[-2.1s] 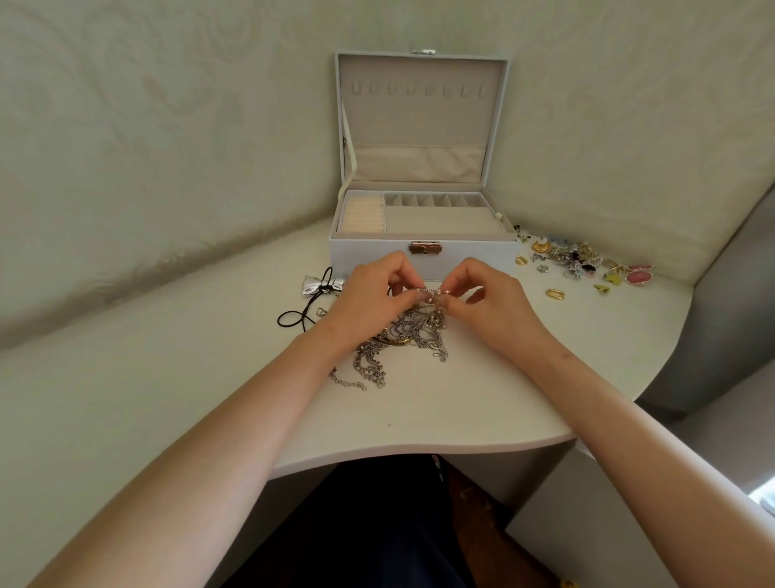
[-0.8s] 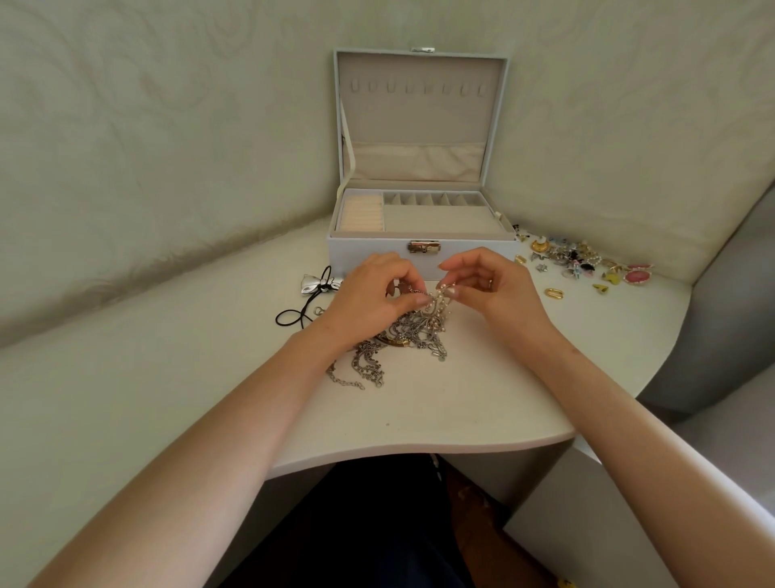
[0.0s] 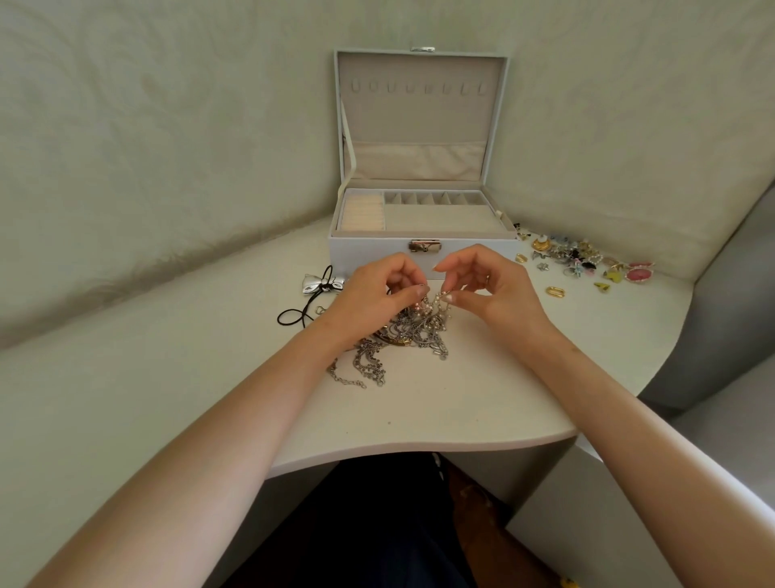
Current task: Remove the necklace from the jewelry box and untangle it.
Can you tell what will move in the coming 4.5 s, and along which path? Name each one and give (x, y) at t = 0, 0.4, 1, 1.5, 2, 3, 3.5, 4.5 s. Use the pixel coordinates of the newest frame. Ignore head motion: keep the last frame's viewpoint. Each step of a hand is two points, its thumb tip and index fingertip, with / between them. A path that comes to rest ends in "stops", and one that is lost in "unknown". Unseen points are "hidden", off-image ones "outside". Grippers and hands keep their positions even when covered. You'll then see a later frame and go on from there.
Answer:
left hand: (426, 290)/(424, 287) (426, 285)/(423, 285) (426, 288)/(424, 285) (419, 276)/(415, 274) (414, 274)/(410, 276) (417, 279)/(412, 280) (427, 282)/(425, 279) (426, 284)/(425, 283)
right hand: (444, 299)/(439, 270) (443, 295)/(442, 271) (443, 287)/(443, 271) (438, 302)/(435, 291) (442, 285)/(453, 286) (439, 293)/(449, 291) (441, 286)/(438, 281) (449, 295)/(440, 273)

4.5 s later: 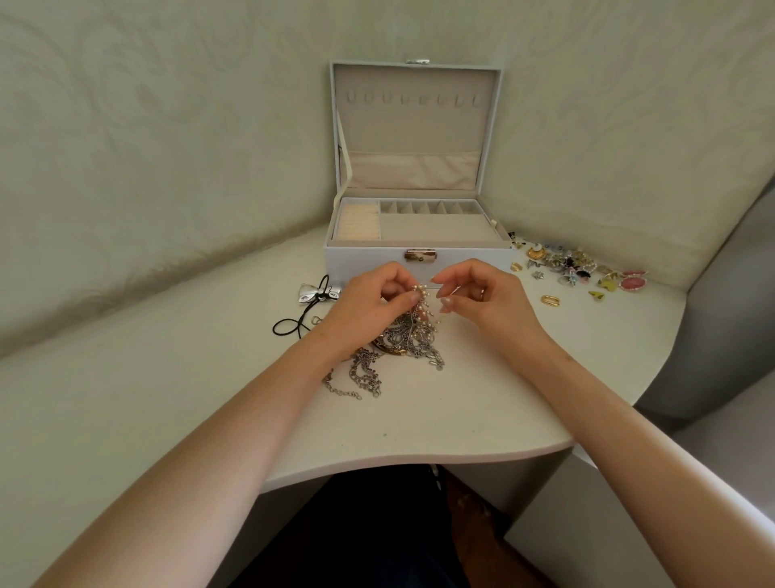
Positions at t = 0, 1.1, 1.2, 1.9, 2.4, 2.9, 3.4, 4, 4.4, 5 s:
left hand: (422, 294)/(420, 293) (425, 296)/(417, 306) (421, 293)/(416, 304) (419, 286)/(419, 289) (417, 289)/(416, 292) (415, 299)/(411, 299) (414, 286)/(412, 290) (417, 283)/(412, 288) (421, 290)/(416, 292) (429, 306)/(430, 306)
right hand: (444, 304)/(436, 283) (434, 305)/(438, 299) (434, 305)/(439, 299) (433, 303)/(432, 297) (433, 303)/(436, 296) (437, 306)/(439, 298) (434, 298)/(436, 296) (425, 316)/(436, 308) (437, 291)/(441, 292) (441, 286)/(441, 279)

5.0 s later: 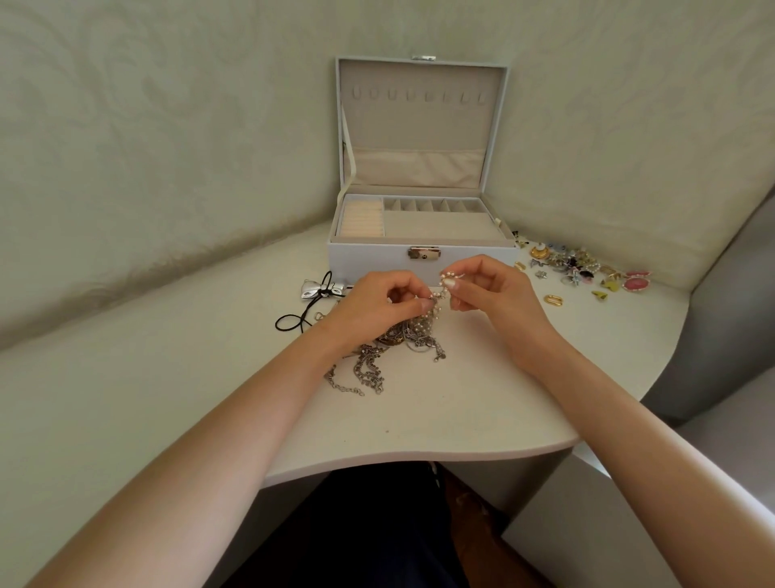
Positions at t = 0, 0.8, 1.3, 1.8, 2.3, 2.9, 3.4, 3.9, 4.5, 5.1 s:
left hand: (433, 303)/(433, 304) (427, 292)/(432, 296) (417, 289)/(418, 297) (409, 306)/(414, 292) (417, 324)/(422, 311) (429, 315)/(434, 296) (429, 299)/(428, 298) (428, 299)/(428, 295) (438, 316)/(426, 307) (434, 316)/(431, 292)
right hand: (445, 284)/(445, 277) (424, 308)/(440, 307) (442, 287)/(451, 288) (445, 292)/(445, 285) (428, 322)/(435, 316) (445, 290)/(453, 287) (439, 299)/(437, 291) (442, 300)/(443, 289) stops

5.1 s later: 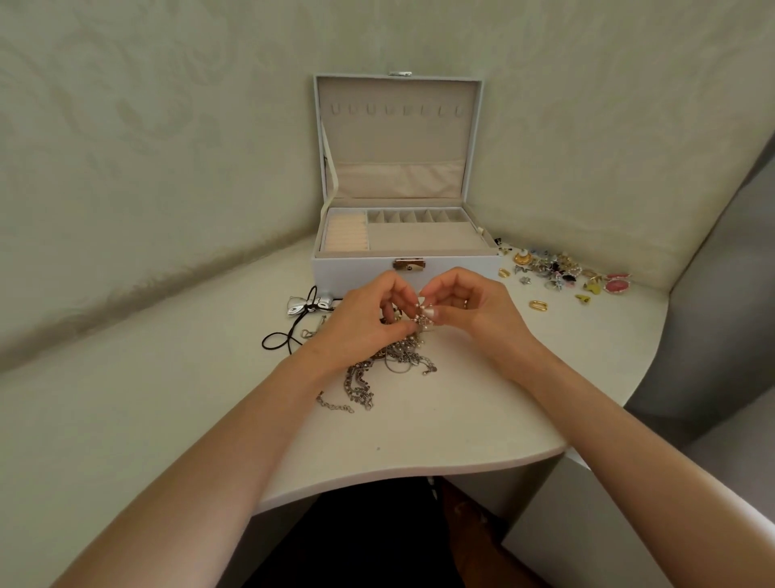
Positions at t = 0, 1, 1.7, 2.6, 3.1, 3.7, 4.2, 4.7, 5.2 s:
tangled bunch of necklaces: (392, 354) (390, 354) (384, 349) (388, 350) (384, 344) (380, 349) (375, 346) (374, 349) (353, 346)
black cord necklace with silver bow: (298, 319) (298, 319) (298, 319) (298, 319) (298, 319) (298, 319) (290, 297) (287, 294) (242, 353)
left hand: (422, 327)/(417, 303) (415, 321)/(415, 315) (406, 307)/(404, 302) (408, 323)/(411, 302) (404, 308)/(398, 292) (401, 344)/(398, 325) (382, 375)/(378, 350) (368, 372)/(373, 349) (348, 335)/(336, 339)
right hand: (426, 317)/(424, 298) (424, 313)/(424, 296) (415, 312)/(409, 293) (432, 291)/(422, 272) (403, 322)/(411, 303) (423, 307)/(418, 295) (397, 348)/(410, 342) (409, 338)/(395, 343) (397, 325)/(393, 312)

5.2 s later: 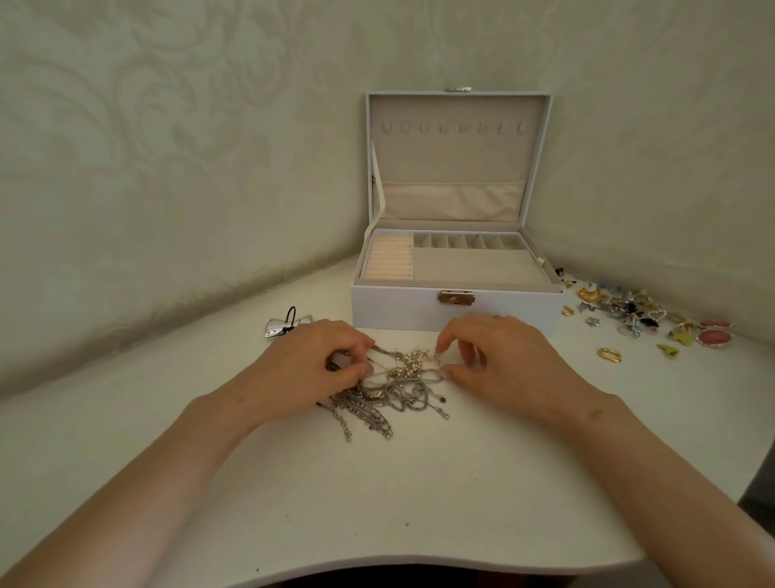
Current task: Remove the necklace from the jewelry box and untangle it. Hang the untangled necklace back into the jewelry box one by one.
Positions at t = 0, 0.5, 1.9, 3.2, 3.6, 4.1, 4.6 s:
tangled bunch of necklaces: (387, 390) (385, 389) (369, 393) (348, 403) stops
silver snake-chain necklace: hidden hidden (278, 344) (304, 333) (325, 317) (381, 273) (391, 304)
left hand: (383, 376)/(370, 378) (382, 403)/(381, 360) (320, 367)/(316, 338) (361, 336)/(350, 326) (378, 332)/(388, 327) (345, 290)/(356, 323) (326, 282)/(340, 301)
right hand: (438, 365)/(435, 351) (423, 419)/(434, 374) (453, 383)/(441, 382) (352, 347)/(350, 316) (377, 310)/(381, 301) (505, 252)/(493, 255) (500, 276)/(499, 289)

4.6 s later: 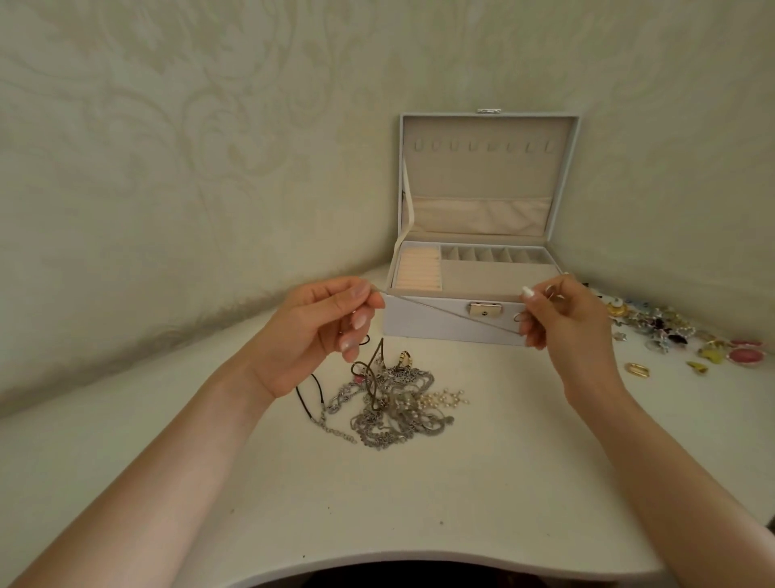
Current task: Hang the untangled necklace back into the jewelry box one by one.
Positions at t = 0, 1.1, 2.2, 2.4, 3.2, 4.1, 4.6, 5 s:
tangled bunch of necklaces: (392, 405) (392, 405) (392, 405) (392, 405) (392, 417) (398, 420) (401, 421) (417, 422)
silver snake-chain necklace: (452, 313) (442, 344) (525, 357) stops
silver flower-pendant necklace: (341, 398) (341, 398) (341, 398) (341, 398) (368, 370) (388, 334) (385, 321) (386, 323)
left hand: (371, 292)/(383, 310) (343, 330)/(333, 341) (367, 356)/(364, 346) (379, 391)/(373, 365) (369, 363)/(372, 360) (387, 334)/(394, 313) (388, 320)/(386, 307) (389, 318)/(387, 305)
right hand: (529, 290)/(528, 302) (526, 339)/(525, 332) (522, 326)/(531, 340) (438, 362)/(430, 356) (415, 384)/(399, 354) (417, 367)/(422, 362) (409, 377)/(416, 375) (418, 367)/(427, 364)

